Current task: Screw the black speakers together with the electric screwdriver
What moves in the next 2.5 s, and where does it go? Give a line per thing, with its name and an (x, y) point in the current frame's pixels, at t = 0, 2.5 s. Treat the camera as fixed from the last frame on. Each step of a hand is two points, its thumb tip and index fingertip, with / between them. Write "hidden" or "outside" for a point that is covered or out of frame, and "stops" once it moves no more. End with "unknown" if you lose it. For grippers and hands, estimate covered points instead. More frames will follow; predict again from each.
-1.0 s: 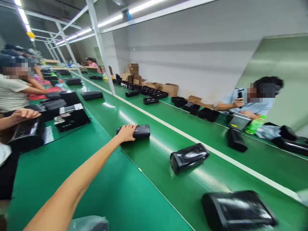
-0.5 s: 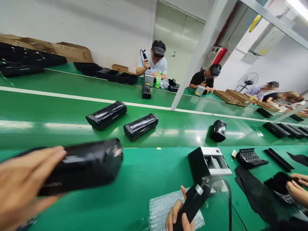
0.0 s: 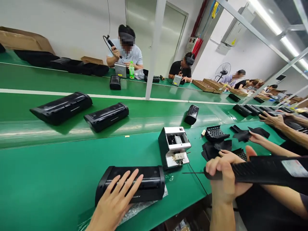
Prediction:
black speaker: (131, 185) (131, 196)
black electric screwdriver: (257, 171) (233, 175)
left hand: (132, 196)/(142, 177) (138, 203)/(155, 179)
right hand: (222, 156)/(235, 149) (224, 164)/(213, 171)

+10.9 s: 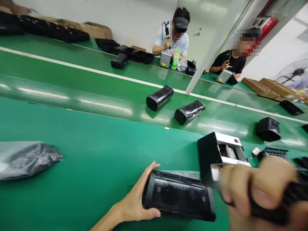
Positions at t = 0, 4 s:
black speaker: (179, 196) (175, 182)
black electric screwdriver: (274, 199) outside
left hand: (155, 213)/(152, 161) (172, 194)/(187, 178)
right hand: (278, 193)/(262, 181) outside

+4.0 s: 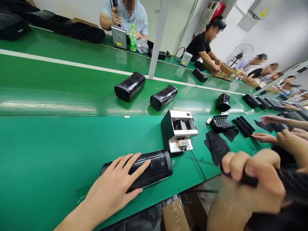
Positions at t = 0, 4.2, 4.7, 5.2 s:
black electric screwdriver: (267, 183) (165, 217) (225, 192) (282, 168)
left hand: (137, 183)/(149, 163) (112, 177)/(125, 169) (110, 175)/(125, 172) (111, 172)/(122, 169)
right hand: (241, 156)/(243, 169) (111, 228)/(129, 221) unknown

